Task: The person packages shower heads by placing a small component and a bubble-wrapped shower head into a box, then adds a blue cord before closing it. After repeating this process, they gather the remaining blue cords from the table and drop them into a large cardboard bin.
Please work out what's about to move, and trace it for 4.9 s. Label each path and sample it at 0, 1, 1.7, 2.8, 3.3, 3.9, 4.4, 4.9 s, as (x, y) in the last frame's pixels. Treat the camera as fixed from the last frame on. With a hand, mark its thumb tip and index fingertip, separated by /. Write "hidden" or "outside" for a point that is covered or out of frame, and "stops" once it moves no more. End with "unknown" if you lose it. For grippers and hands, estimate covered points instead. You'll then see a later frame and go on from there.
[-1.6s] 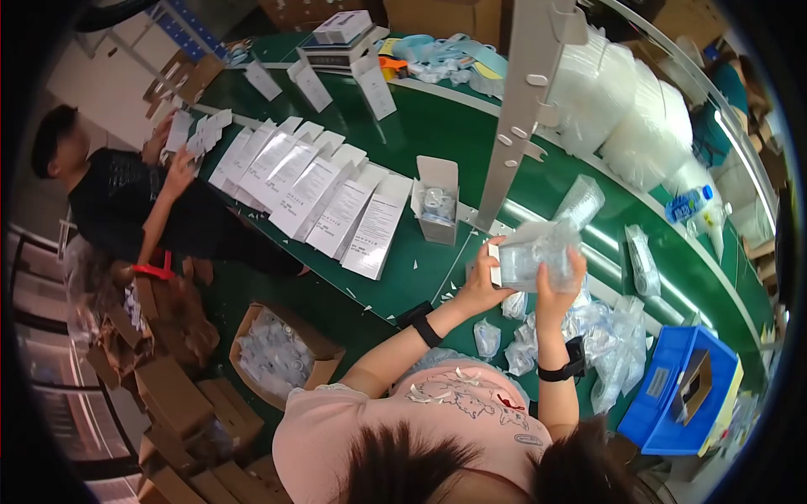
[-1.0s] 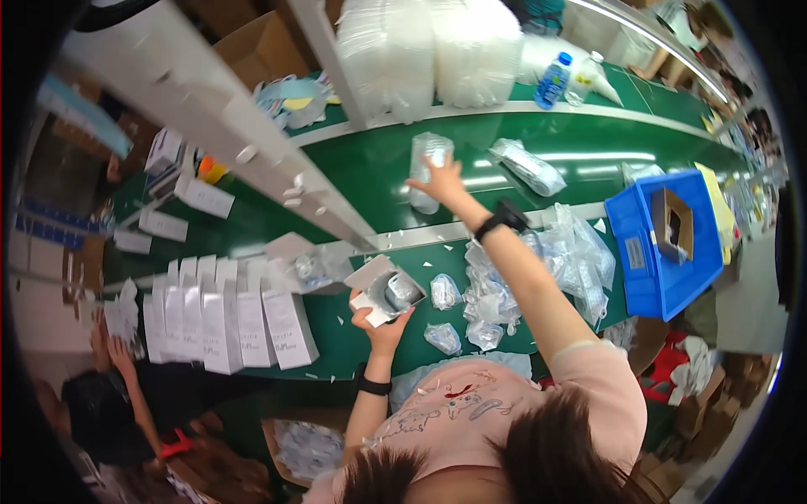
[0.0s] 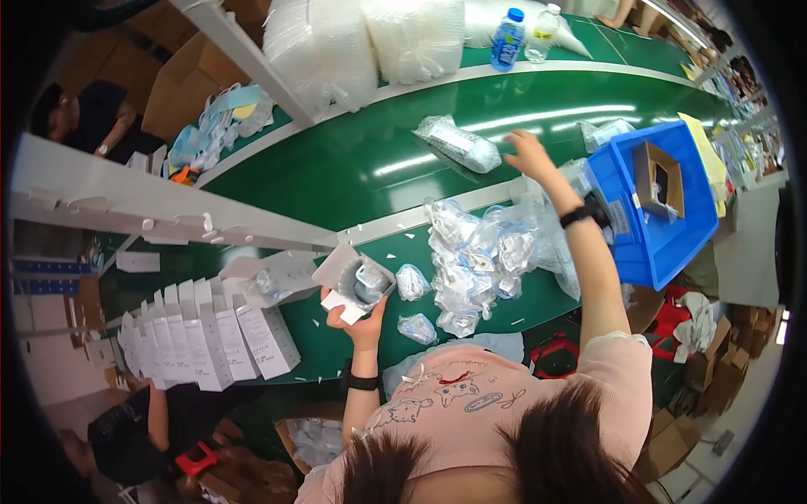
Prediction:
white product box: (356, 282) (320, 305) (319, 312) (320, 303) (319, 305) (307, 309) (309, 293) (329, 152)
bubble-wrapped shower head: (368, 280) (350, 288) hidden (349, 281) (349, 280) hidden hidden hidden
small bagged component: (411, 282) (405, 286) (332, 312) hidden hidden hidden hidden hidden
small bagged component: (417, 329) (417, 329) (417, 329) (411, 331) (406, 337) (343, 294) (366, 265) (377, 141)
left hand: (387, 297)/(343, 303) (357, 302)/(326, 294) (333, 288)/(324, 287) (328, 290)/(319, 291) (328, 289)/(319, 290) (327, 286)/(321, 286) (292, 322)/(247, 292) (290, 296)/(242, 256)
right hand: (507, 159)/(504, 140) (404, 285)/(389, 272) (368, 286)/(345, 282) (413, 328)/(397, 318) (415, 336)/(401, 328) (355, 322)/(337, 309) (374, 294)/(358, 237) (375, 171)/(375, 122)

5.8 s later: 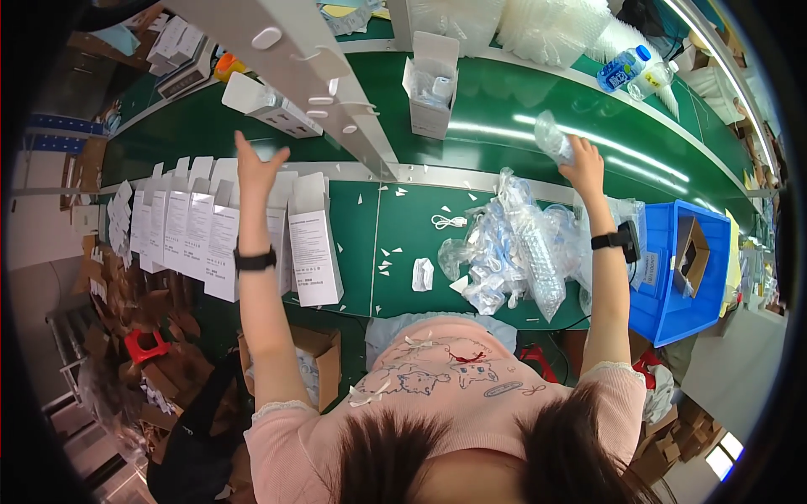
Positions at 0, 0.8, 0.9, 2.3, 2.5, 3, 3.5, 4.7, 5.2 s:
white product box: (315, 249) (381, 254) (386, 261) (392, 233) (396, 233) (392, 234) (546, 115) stops
white product box: (277, 239) (277, 239) (277, 239) (277, 239) (277, 239) (277, 239) (277, 239) (398, 241) (428, 205)
bubble-wrapped shower head: (532, 246) (532, 246) (532, 246) (532, 246) (532, 246) (532, 246) (532, 246) (528, 242) (522, 209)
bubble-wrapped shower head: (555, 140) (444, 302) (442, 302) (406, 244) (407, 244) hidden hidden hidden hidden
bagged blue cord: hidden hidden hidden (506, 186) (506, 188) (408, 245) (551, 107) stops
left hand: (288, 156)/(243, 136) (374, 245)/(360, 236) (383, 253)/(367, 240) (402, 254)/(363, 232) (401, 251)/(375, 226) (382, 224)/(372, 223) (337, 230)/(310, 210) (407, 252)/(376, 202) (437, 247)/(404, 219)
right hand: (568, 164)/(567, 139) (460, 259)/(450, 221) (458, 261)/(447, 223) (517, 187)/(519, 172) (514, 189)/(514, 176) (441, 229)/(430, 221) (414, 250)/(405, 207) (525, 247)/(537, 217) (550, 220)/(610, 196)

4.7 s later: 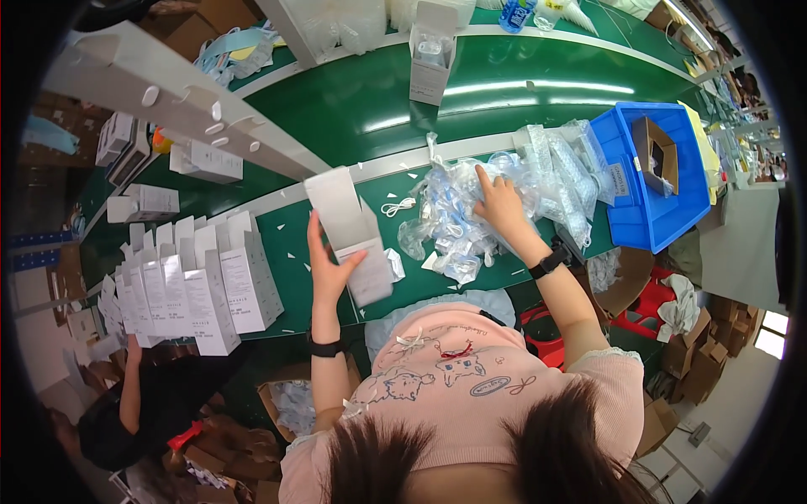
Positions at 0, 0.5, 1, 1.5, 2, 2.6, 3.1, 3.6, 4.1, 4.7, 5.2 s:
white product box: (353, 242) (365, 203) (354, 205) (352, 233) (354, 237) (356, 242) (339, 242) (338, 247) (327, 254) (272, 256) (278, 256)
bubble-wrapped shower head: (485, 202) (450, 166) (365, 207) (358, 242) (360, 243) (360, 245) hidden hidden hidden hidden hidden
bagged blue cord: hidden hidden hidden hidden (493, 180) (481, 178) (358, 246) (364, 232) (356, 226) hidden hidden
bagged blue cord: hidden hidden hidden hidden hidden hidden hidden hidden (413, 251) (320, 239) (333, 239)
left hand: (362, 248)/(320, 213) (389, 234)/(348, 218) (393, 228)/(348, 231) (383, 248)/(338, 241) (382, 252)/(351, 229) (373, 245)/(359, 238) (349, 229)/(340, 236) (354, 228)/(342, 234) (346, 230)/(335, 234) (325, 229)/(315, 234) (312, 265)/(275, 248)
right hand: (483, 206)/(483, 173) (466, 159)/(521, 112) (367, 224)/(362, 196) (476, 179)/(474, 164) (481, 186)/(489, 183) (473, 168)/(484, 151) (367, 233)/(368, 214) (411, 237)/(380, 238) (418, 224)/(397, 211) (358, 244)/(349, 231) (370, 259)/(357, 244)

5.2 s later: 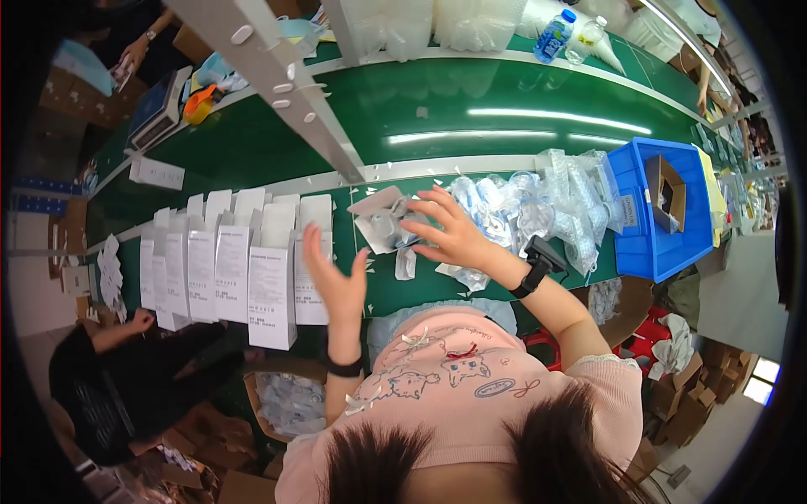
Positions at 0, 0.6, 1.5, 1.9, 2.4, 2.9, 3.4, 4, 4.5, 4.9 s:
white product box: (385, 220) (422, 182) (464, 90) stops
white product box: (311, 275) (334, 262) (387, 234) (415, 186) (421, 188) (397, 204) (396, 217) (397, 209) (398, 213) (396, 207)
bubble-wrapped shower head: (595, 195) (595, 195) (604, 191) (601, 192) (505, 175) (412, 217) (413, 227) hidden hidden hidden
bagged blue cord: (396, 224) (395, 216) (459, 73) (459, 73) (459, 73) hidden hidden hidden hidden hidden
bagged blue cord: hidden hidden hidden hidden hidden hidden (482, 197) (412, 217) (409, 220) (401, 213)
left hand: (361, 248)/(329, 227) (351, 288)/(335, 252) (396, 252)/(353, 213) (418, 228)/(384, 198) (438, 224)/(399, 200) (420, 231)/(370, 221) (411, 239)/(370, 215) (389, 212)/(380, 211) (387, 219)/(376, 221) (390, 213)/(381, 215)
right hand: (416, 250)/(408, 234) (406, 238)/(406, 191) (579, 173)/(583, 164) (579, 183)/(582, 161) (516, 161)/(532, 140) (479, 186)/(485, 166) (483, 202)/(482, 192) (420, 219)/(417, 210) (432, 224)/(425, 206) (417, 237)/(407, 221)

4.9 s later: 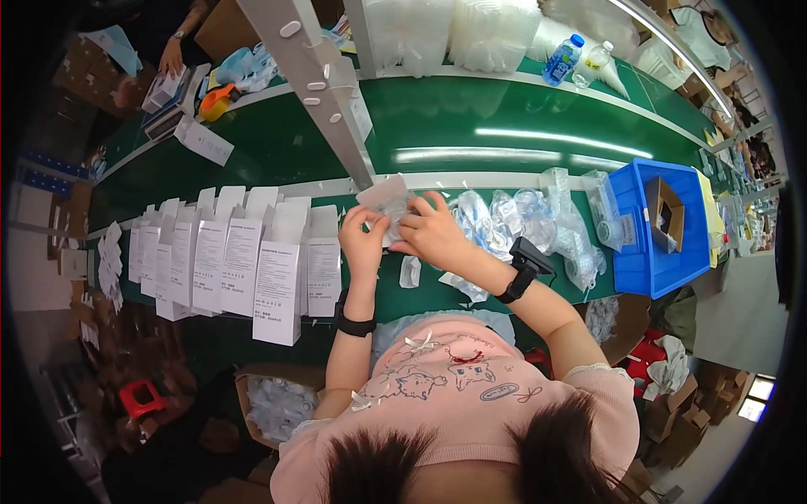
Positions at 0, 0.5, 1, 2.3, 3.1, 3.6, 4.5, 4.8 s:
white product box: (391, 212) (390, 215) (390, 202) (394, 114) stops
white product box: (323, 271) (323, 271) (323, 271) (402, 234) (432, 204) (399, 219) (398, 239) (406, 238)
bubble-wrapped shower head: (562, 214) (562, 214) (562, 214) (555, 218) (554, 189) (425, 210) (405, 244) (407, 239)
small bagged component: hidden (422, 232) (394, 204) (477, 100) (477, 100) (477, 100) hidden hidden
left hand: (385, 220)/(376, 222) (384, 220)/(375, 223) (356, 240)/(331, 220) (406, 254)/(367, 209) (442, 243)/(411, 213) (414, 247)/(372, 227) (407, 255)/(397, 244) (397, 243)/(389, 238)
right hand: (410, 245)/(401, 228) (436, 256)/(438, 233) (415, 250)/(409, 212) (538, 197)/(550, 186) (590, 185)/(606, 147) (457, 207)/(439, 194) (472, 215)/(471, 195) (474, 215)/(474, 202)

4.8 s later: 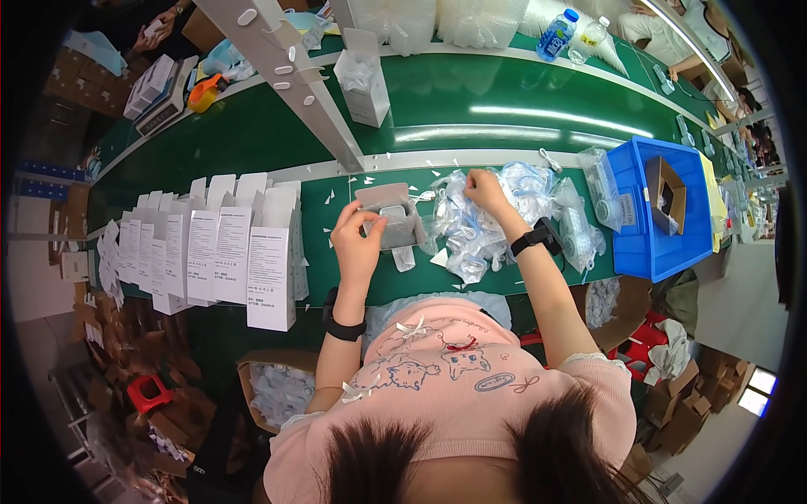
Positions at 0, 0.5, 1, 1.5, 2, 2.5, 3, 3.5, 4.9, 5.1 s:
white product box: (392, 215) (389, 215) (388, 215) (386, 215) (387, 213) (384, 212) (387, 219) (425, 86) (399, 72) (399, 72)
white product box: (270, 273) (270, 273) (270, 273) (270, 273) (270, 273) (270, 273) (270, 273) (371, 220) (391, 224) (398, 223)
bubble-wrapped shower head: (576, 228) (576, 228) (576, 228) (576, 228) (576, 228) (576, 228) (576, 228) (576, 228) (589, 206) (576, 189)
small bagged component: hidden (473, 169) (465, 161) (465, 161) (465, 167) (392, 223) (399, 237) (428, 88) hidden hidden
left hand: (383, 221)/(375, 217) (378, 216)/(371, 212) (379, 215)/(371, 213) (376, 216)/(369, 214) (376, 215)/(370, 212) (374, 213)/(367, 210) (305, 245)/(273, 213) (373, 271)/(349, 211) (384, 231)/(347, 188) (404, 242)/(369, 183)
right hand: (467, 192)/(467, 178) (483, 176)/(472, 156) (473, 178)/(463, 171) (470, 202)/(460, 190) (464, 169)/(460, 149) (412, 227)/(408, 215) (406, 256)/(406, 200) (417, 112)/(460, 65) (589, 203)/(620, 175) (584, 180)/(605, 147)

